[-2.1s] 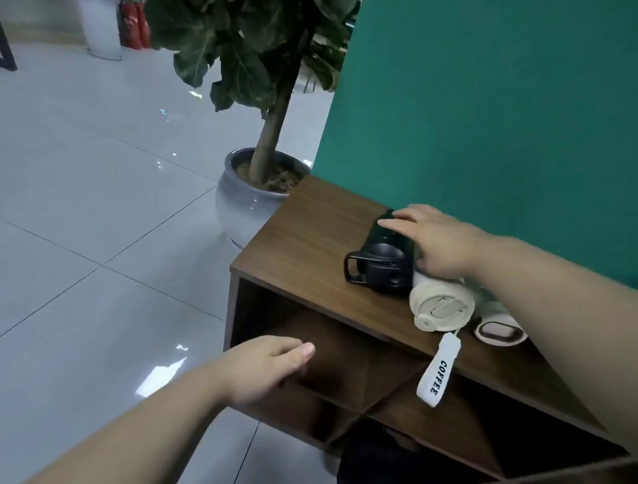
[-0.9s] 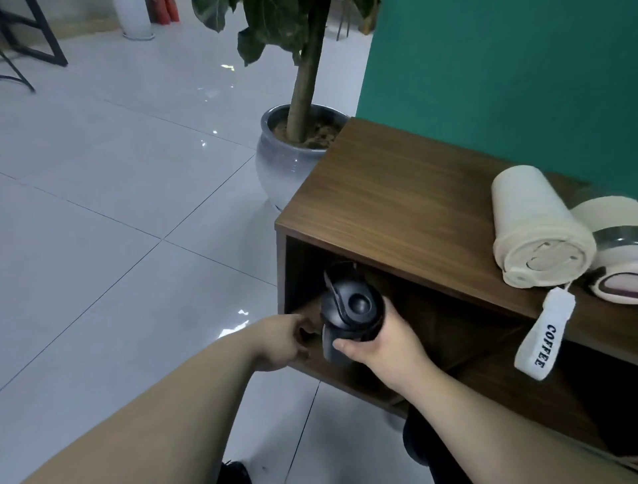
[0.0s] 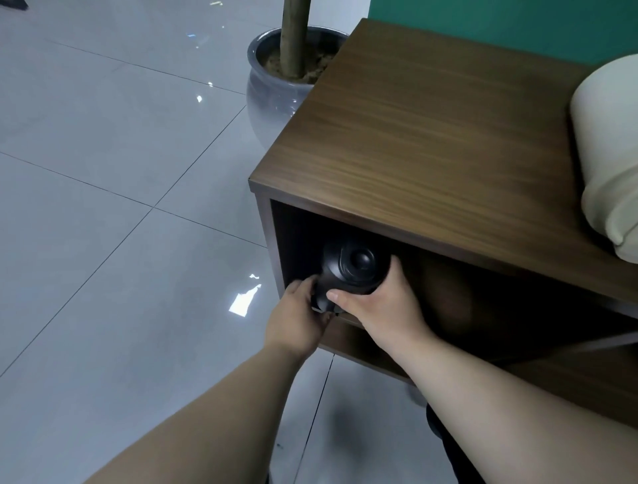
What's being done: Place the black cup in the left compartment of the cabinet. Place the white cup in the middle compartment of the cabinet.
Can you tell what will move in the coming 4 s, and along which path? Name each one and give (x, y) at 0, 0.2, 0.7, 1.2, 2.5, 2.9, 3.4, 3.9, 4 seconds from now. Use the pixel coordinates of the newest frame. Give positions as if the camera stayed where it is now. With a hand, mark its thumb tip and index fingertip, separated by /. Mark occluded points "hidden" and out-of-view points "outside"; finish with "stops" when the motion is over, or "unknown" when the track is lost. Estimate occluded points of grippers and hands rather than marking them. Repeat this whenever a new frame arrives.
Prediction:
white coffee tumbler with strap: (610, 155) (610, 155) (610, 155) (610, 155) (610, 155) (632, 139) (523, 337) (435, 340) (441, 328)
left hand: (331, 310)/(323, 283) (328, 308)/(324, 292) (327, 308)/(315, 275) (320, 309)/(316, 279) (428, 382)/(415, 342) (443, 377)/(435, 338) (447, 430)/(409, 272) (431, 412)/(421, 358) (431, 395)/(422, 344)
right hand: (325, 298)/(361, 262) (328, 306)/(362, 256) (333, 296)/(356, 240) (330, 295)/(352, 252) (591, 248)/outside (595, 199)/outside outside (472, 452)/(484, 306) (468, 413)/(479, 294)

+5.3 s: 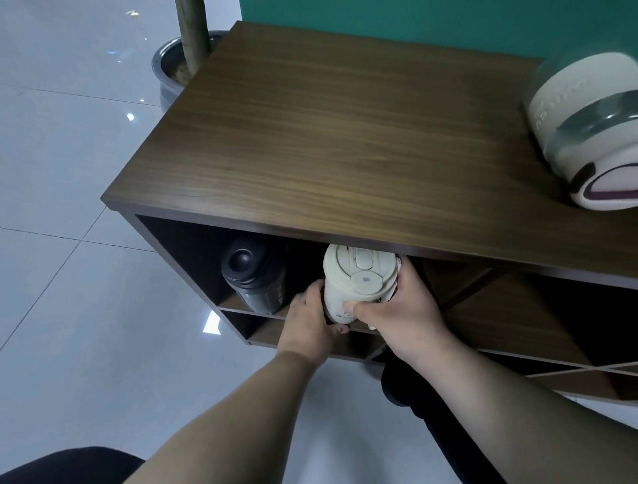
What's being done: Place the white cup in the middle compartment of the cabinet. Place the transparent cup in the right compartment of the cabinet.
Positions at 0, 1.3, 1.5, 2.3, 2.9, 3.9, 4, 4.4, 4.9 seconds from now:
transparent glass bottle with pink lid and cream sleeve: (590, 128) (590, 128) (590, 128) (604, 110) outside (497, 309) (497, 309) (502, 310) (504, 309)
left hand: (343, 329)/(322, 285) (341, 366)/(322, 331) (386, 378)/(362, 347) (503, 342)/(490, 319) (492, 447)/(486, 368) (471, 337)/(456, 302) (474, 337)/(455, 306) (474, 339)/(455, 303) (474, 343)/(457, 306)
right hand: (344, 313)/(363, 260) (408, 356)/(417, 302) (480, 379)/(470, 351) (573, 148)/outside outside (501, 314)/(507, 289) (501, 314)/(503, 287) (504, 321)/(506, 285) (503, 323)/(504, 284)

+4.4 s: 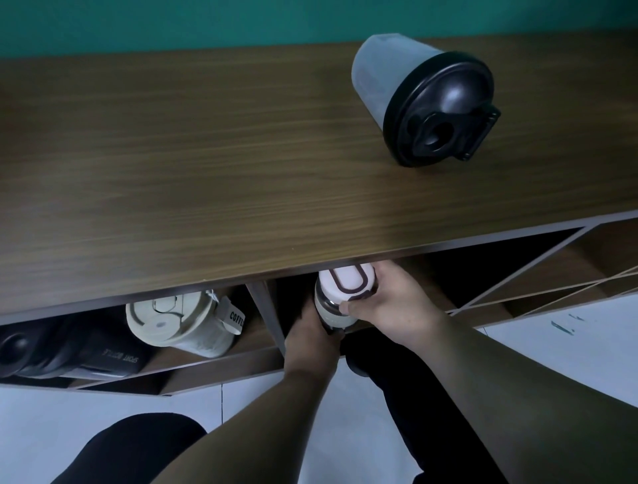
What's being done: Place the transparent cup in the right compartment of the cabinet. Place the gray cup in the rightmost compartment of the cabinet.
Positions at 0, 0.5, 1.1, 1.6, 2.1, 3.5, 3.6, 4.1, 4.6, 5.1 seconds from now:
gray shaker cup with black lid: (421, 99) (421, 99) (421, 99) (421, 99) (421, 99) (411, 82) (419, 84) (509, 222) (477, 357) (435, 291)
left hand: (344, 325)/(323, 295) (345, 328)/(326, 297) (340, 326)/(328, 297) (345, 329)/(328, 298) (354, 352)/(309, 307) (361, 345)/(368, 363) (365, 354)/(373, 366) (400, 396)/(399, 342) (460, 422)/(440, 337) (444, 320)/(426, 283)
right hand: (340, 308)/(337, 272) (342, 309)/(339, 270) (341, 310)/(348, 274) (338, 317)/(352, 272) (399, 325)/(400, 282) (393, 123)/(490, 98) (411, 122)/(502, 99) outside (500, 374)/(509, 296) (433, 326)/(452, 241)

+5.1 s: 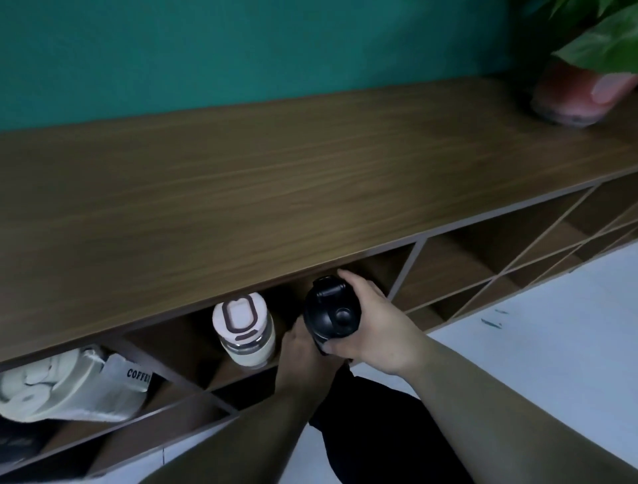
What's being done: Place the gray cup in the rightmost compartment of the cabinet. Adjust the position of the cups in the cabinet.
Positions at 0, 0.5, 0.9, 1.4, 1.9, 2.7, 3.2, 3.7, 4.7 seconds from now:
gray shaker cup with black lid: (330, 313) (329, 306) (331, 306) (331, 305) (330, 306) (333, 306) (338, 299) stops
left hand: (348, 338)/(332, 306) (340, 329)/(318, 299) (337, 333)/(308, 302) (335, 337)/(306, 303) (334, 337)/(308, 301) (335, 336)/(312, 304) (333, 365)/(321, 312) (248, 398)/(223, 358) (252, 354)/(234, 324)
right hand: (321, 347)/(335, 265) (320, 327)/(329, 270) (333, 332)/(334, 270) (325, 328)/(330, 268) (324, 332)/(332, 266) (326, 330)/(338, 270) (329, 345)/(353, 256) (246, 376)/(283, 298) (231, 342)/(240, 300)

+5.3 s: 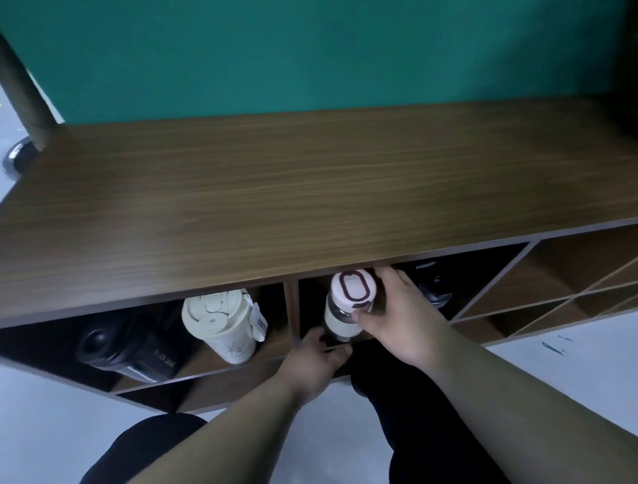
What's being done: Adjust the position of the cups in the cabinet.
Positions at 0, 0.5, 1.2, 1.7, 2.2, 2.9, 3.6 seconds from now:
black bottle with loop handle: (128, 350) (128, 350) (128, 350) (128, 350) (128, 350) (144, 340) (152, 338)
left hand: (350, 348)/(335, 335) (222, 393)/(219, 368) (224, 343)/(208, 318) (227, 341)/(211, 326) (227, 359)/(209, 345) (131, 378)/(111, 356) (136, 372)/(128, 362)
right hand: (354, 314)/(361, 277) (215, 374)/(254, 295) (201, 344)/(221, 294) (201, 343)/(223, 295) (197, 354)/(220, 290) (90, 381)/(155, 301) (94, 369)/(155, 297)

